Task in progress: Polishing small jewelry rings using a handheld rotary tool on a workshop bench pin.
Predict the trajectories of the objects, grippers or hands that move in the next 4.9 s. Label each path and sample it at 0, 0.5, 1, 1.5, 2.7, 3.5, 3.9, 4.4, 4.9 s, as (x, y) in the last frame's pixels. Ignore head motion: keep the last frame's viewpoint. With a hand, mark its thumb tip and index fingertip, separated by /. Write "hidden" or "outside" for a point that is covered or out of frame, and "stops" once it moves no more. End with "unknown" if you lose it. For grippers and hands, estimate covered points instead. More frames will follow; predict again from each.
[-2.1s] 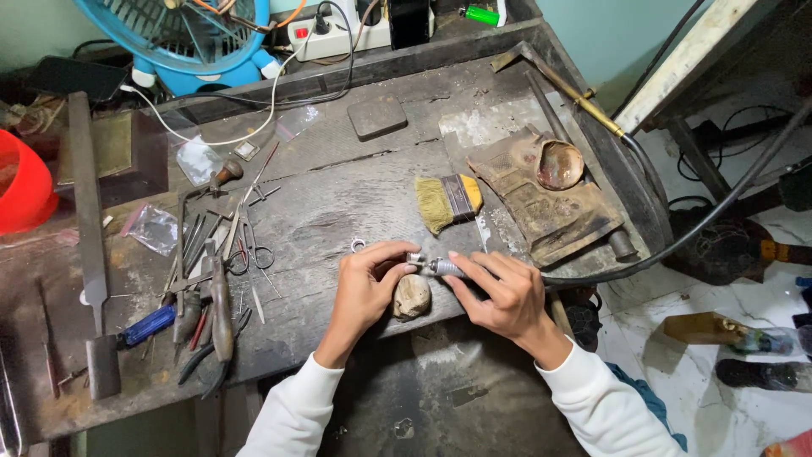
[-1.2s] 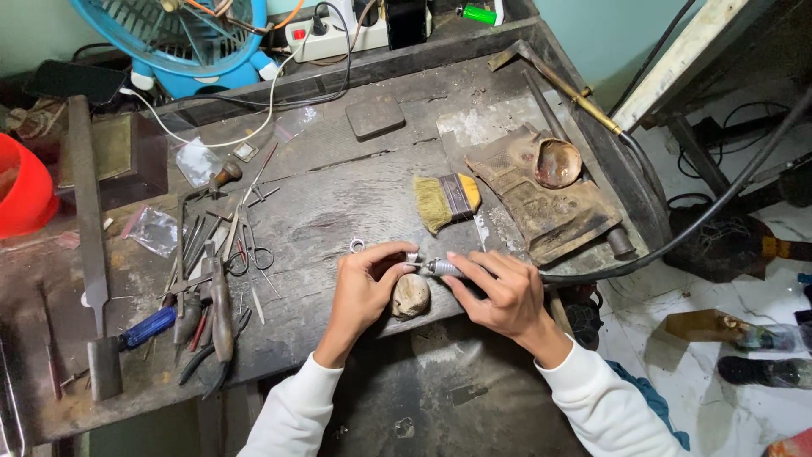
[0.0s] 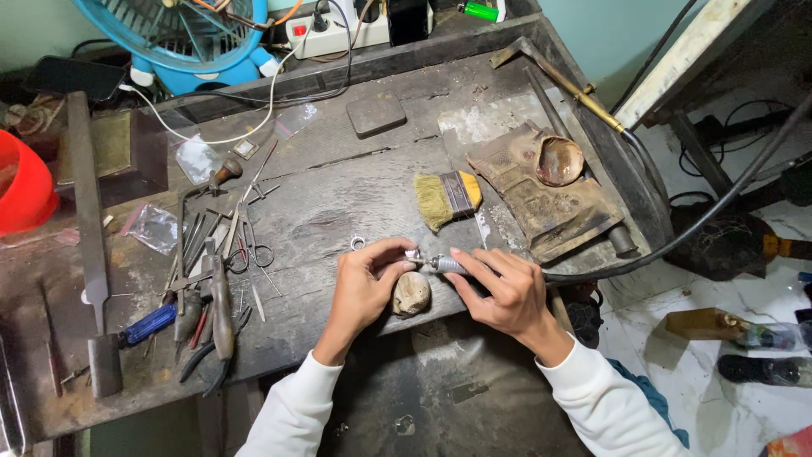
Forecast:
left hand: (411, 264)/(414, 243) (413, 264)/(414, 243) (414, 259)/(399, 257) (412, 264)/(409, 244) stops

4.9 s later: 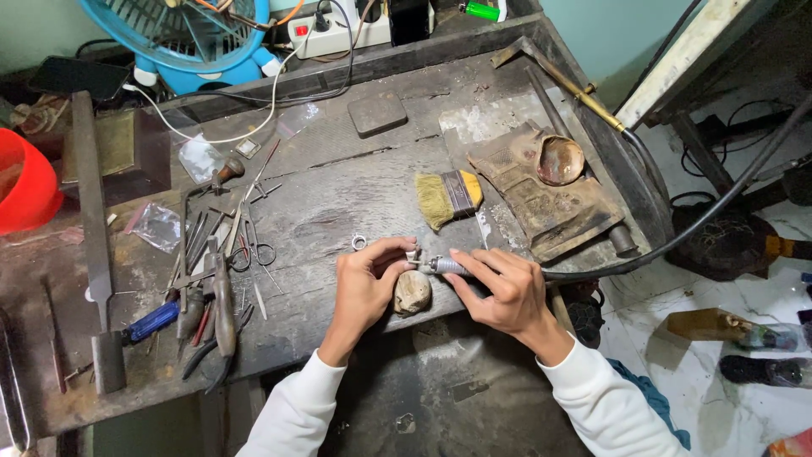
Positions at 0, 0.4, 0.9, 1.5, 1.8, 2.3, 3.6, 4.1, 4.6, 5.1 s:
silver ring: (414, 255) (412, 254) (412, 254) (413, 256) (413, 256) (403, 250) (345, 245) (338, 253) stops
left hand: (412, 263)/(413, 248) (411, 262)/(411, 244) (412, 263)/(412, 244) (414, 262)/(414, 247) (415, 262)/(414, 247) (405, 261)/(392, 221) (344, 253)/(345, 231) (344, 267)/(333, 232) (299, 393)/(298, 385) (373, 412)/(364, 372)
right hand: (449, 270)/(448, 255) (449, 266)/(450, 251) (447, 267)/(449, 252) (448, 267)/(450, 252) (450, 267)/(450, 252) (454, 265)/(459, 250) (451, 270)/(456, 253) (449, 268)/(457, 252) (446, 269)/(462, 251) (397, 399)/(381, 339)

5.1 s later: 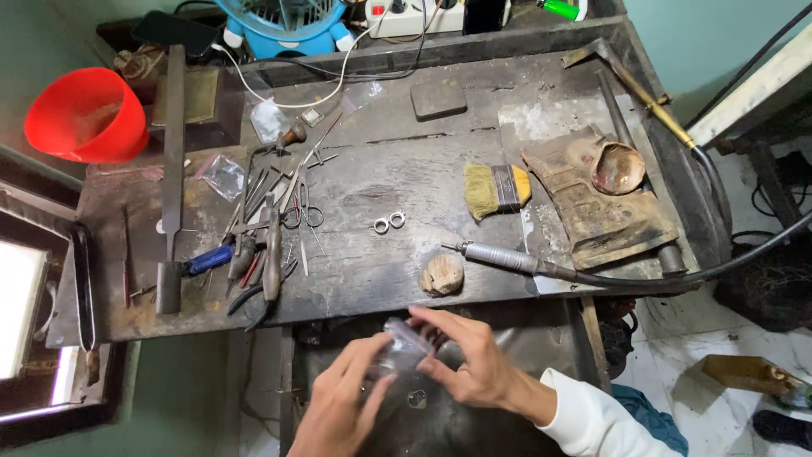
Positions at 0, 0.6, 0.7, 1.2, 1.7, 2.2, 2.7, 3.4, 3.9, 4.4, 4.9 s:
small clear plastic bag: (406, 345) (445, 330) (441, 339) (408, 345) (426, 373) (352, 409) (358, 404) stops
silver ring: hidden hidden hidden hidden hidden hidden (362, 248) (373, 244) (440, 232) (446, 235) (448, 238)
left hand: (393, 376)/(390, 338) (415, 340)/(409, 323) (419, 344)/(413, 324) (395, 346)/(388, 324) (414, 386)/(414, 372) (355, 384)/(348, 362) (360, 335)/(354, 313) (373, 253)/(375, 226) (446, 243)/(435, 214) (447, 249)/(448, 224) (448, 249)/(452, 230)
right hand: (419, 366)/(412, 310) (464, 307)/(466, 321) (464, 308)/(461, 335) (426, 338)/(413, 333) (416, 336)/(406, 356) (379, 275)/(387, 276) (424, 238)/(423, 210) (485, 256)/(491, 239) (493, 259)/(491, 240) (486, 260)/(484, 247) (484, 258)/(482, 245)

